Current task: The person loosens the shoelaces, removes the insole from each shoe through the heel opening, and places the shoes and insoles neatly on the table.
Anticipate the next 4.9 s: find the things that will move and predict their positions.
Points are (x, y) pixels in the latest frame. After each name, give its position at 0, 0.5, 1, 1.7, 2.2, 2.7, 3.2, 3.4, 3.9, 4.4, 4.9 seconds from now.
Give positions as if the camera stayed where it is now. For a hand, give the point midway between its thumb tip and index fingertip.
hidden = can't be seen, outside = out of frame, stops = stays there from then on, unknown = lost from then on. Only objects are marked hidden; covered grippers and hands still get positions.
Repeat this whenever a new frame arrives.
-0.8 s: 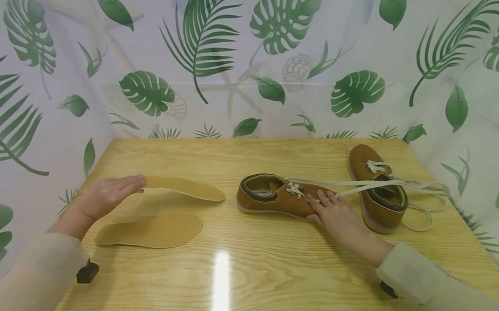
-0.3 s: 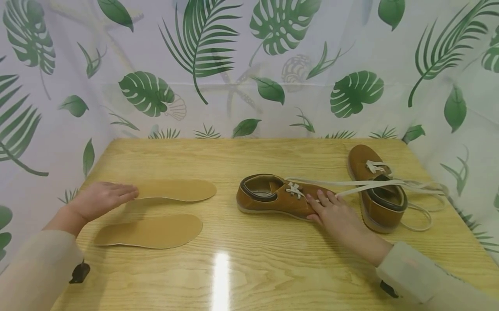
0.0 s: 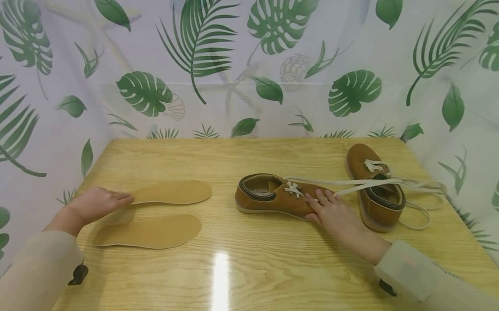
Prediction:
left hand: (142, 197) (145, 205) (159, 194) (188, 184) (200, 177) (219, 170) (236, 167) (242, 165) (255, 167) (264, 174) (265, 182)
right hand: (310, 202) (309, 202) (309, 202) (314, 204) (315, 200) (315, 209) (306, 211) (302, 210) (298, 208) (299, 202) (298, 197)

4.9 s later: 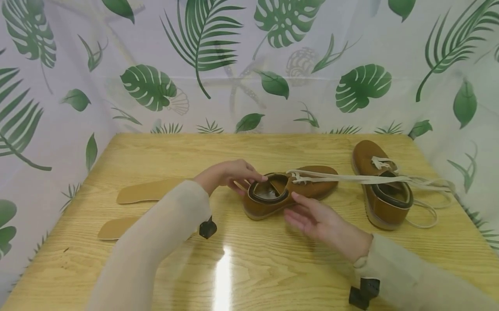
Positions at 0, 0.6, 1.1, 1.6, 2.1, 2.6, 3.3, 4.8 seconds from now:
brown shoe with white laces: (288, 188) (288, 184) (289, 183) (293, 182) (306, 182) (319, 181) (331, 179) (337, 178)
left hand: (270, 179) (275, 183) (279, 183) (287, 183) (300, 182) (310, 181) (323, 180) (290, 173)
right hand: (303, 195) (306, 188) (306, 181) (310, 179) (323, 178) (336, 178) (349, 177) (361, 157)

